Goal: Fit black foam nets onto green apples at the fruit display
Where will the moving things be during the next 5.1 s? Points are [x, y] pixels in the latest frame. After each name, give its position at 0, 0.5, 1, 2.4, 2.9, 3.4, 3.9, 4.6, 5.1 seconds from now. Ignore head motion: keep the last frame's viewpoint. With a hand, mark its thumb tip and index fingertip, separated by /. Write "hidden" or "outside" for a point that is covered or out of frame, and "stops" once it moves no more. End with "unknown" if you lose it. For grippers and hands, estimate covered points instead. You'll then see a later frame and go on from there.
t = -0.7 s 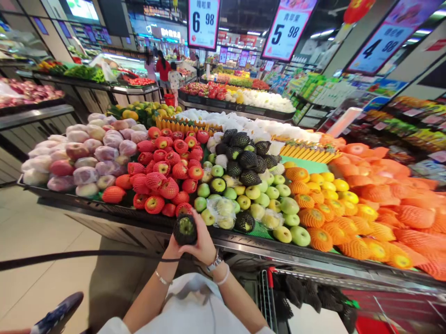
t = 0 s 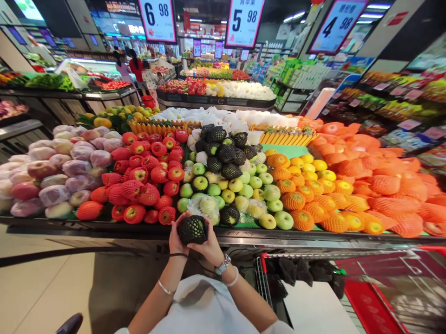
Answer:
green apple in black foam net: [192, 229] [270, 163] [262, 153] [260, 164] stops
black foam net: hidden hidden hidden hidden hidden [183, 218] [162, 234] [171, 237] [174, 248]
left hand: [171, 220]/[182, 214] [179, 225]/[187, 220] [172, 236]/[176, 229] [182, 239]/[186, 232] [166, 231]/[168, 226] [163, 234]/[170, 225] [153, 240]/[155, 233] [135, 240]/[140, 237] [162, 257]/[166, 254]
right hand: [187, 248]/[200, 218] [264, 162]/[274, 158] [256, 160]/[266, 156] unknown

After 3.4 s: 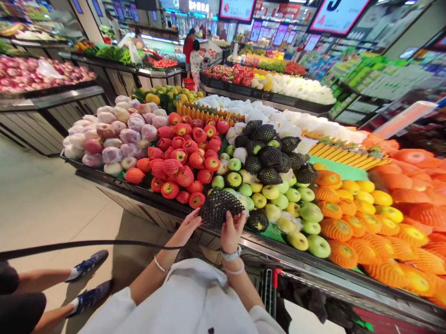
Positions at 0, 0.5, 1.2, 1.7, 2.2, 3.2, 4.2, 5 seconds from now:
black foam net: [220, 208] [199, 216] [205, 222] [204, 232] [205, 221] [216, 225] [210, 232] [216, 227]
left hand: [201, 217]/[206, 210] [189, 219]/[192, 214] [176, 214]/[178, 212] [195, 238]/[198, 236] [200, 224]/[204, 215] [206, 222]/[207, 226] [193, 216]/[197, 231] [208, 223]/[209, 219]

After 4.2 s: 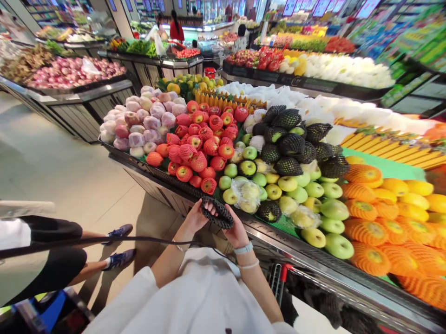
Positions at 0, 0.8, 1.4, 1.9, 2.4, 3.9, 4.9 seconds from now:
black foam net: [217, 212] [223, 208] [229, 217] [235, 208] [222, 197] [207, 196] [213, 188]
left hand: [202, 196]/[205, 209] [215, 203]/[217, 200] [225, 206]/[230, 213] [226, 209]/[229, 207] [215, 191]/[217, 186] [197, 197]/[200, 195] [202, 185]/[204, 182]
right hand: [229, 209]/[224, 206] [234, 211]/[238, 200] [244, 209]/[240, 202] [239, 212]/[240, 203] [363, 214]/[363, 211] [297, 196]/[313, 191] [302, 197]/[304, 194]

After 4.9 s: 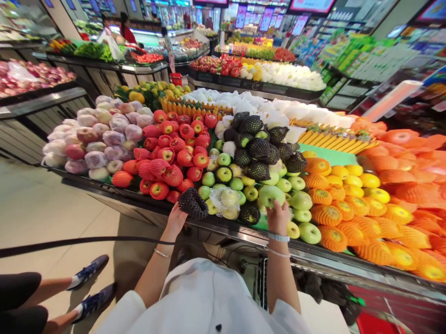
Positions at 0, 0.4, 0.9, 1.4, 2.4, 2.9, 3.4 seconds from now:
black foam net: [193, 204] [200, 209] [199, 211] [203, 217] [188, 217] stops
large green apple: [270, 196] [224, 205] [213, 211] [212, 213] [193, 209] stops
left hand: [181, 202]/[182, 199] [196, 216]/[198, 211] [190, 216]/[196, 220] [194, 229]/[205, 222] [192, 217]/[185, 202] [191, 213]/[185, 205] [193, 217]/[185, 211]
right hand: [275, 200]/[276, 194] [227, 209]/[228, 195] [220, 212]/[221, 199] unknown

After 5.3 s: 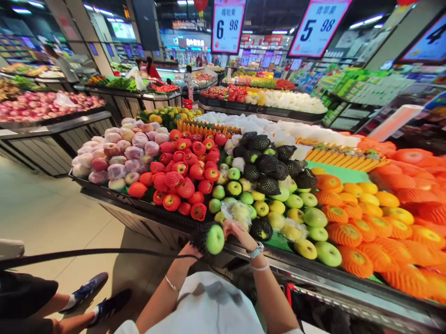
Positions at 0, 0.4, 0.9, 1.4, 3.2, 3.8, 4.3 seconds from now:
black foam net: hidden [199, 232] [199, 230] [205, 231] [212, 240] [215, 242] [218, 240]
large green apple: hidden [209, 231] [205, 228] [207, 230] [212, 240] [215, 242] [218, 240]
right hand: [229, 225]/[225, 236] [223, 231]/[222, 236] [225, 233]/[226, 229] [224, 235]/[221, 227] [235, 246]/[220, 221] [233, 241]/[223, 227] [233, 232]/[225, 224]

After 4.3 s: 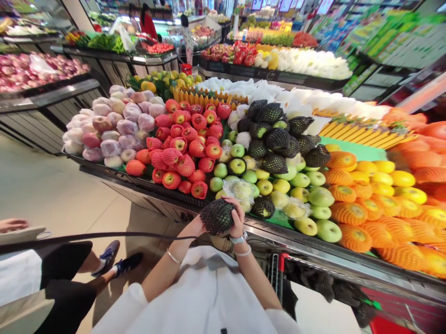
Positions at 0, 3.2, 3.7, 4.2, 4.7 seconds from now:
black foam net: [217, 216] [202, 216] [204, 213] [214, 209] [307, 182]
large green apple: [217, 216] [202, 216] [204, 213] [214, 209] [307, 182]
right hand: [233, 209]/[225, 201] [200, 220]/[193, 217] [200, 220]/[201, 201] [214, 227]/[221, 195] [299, 185]/[321, 176]

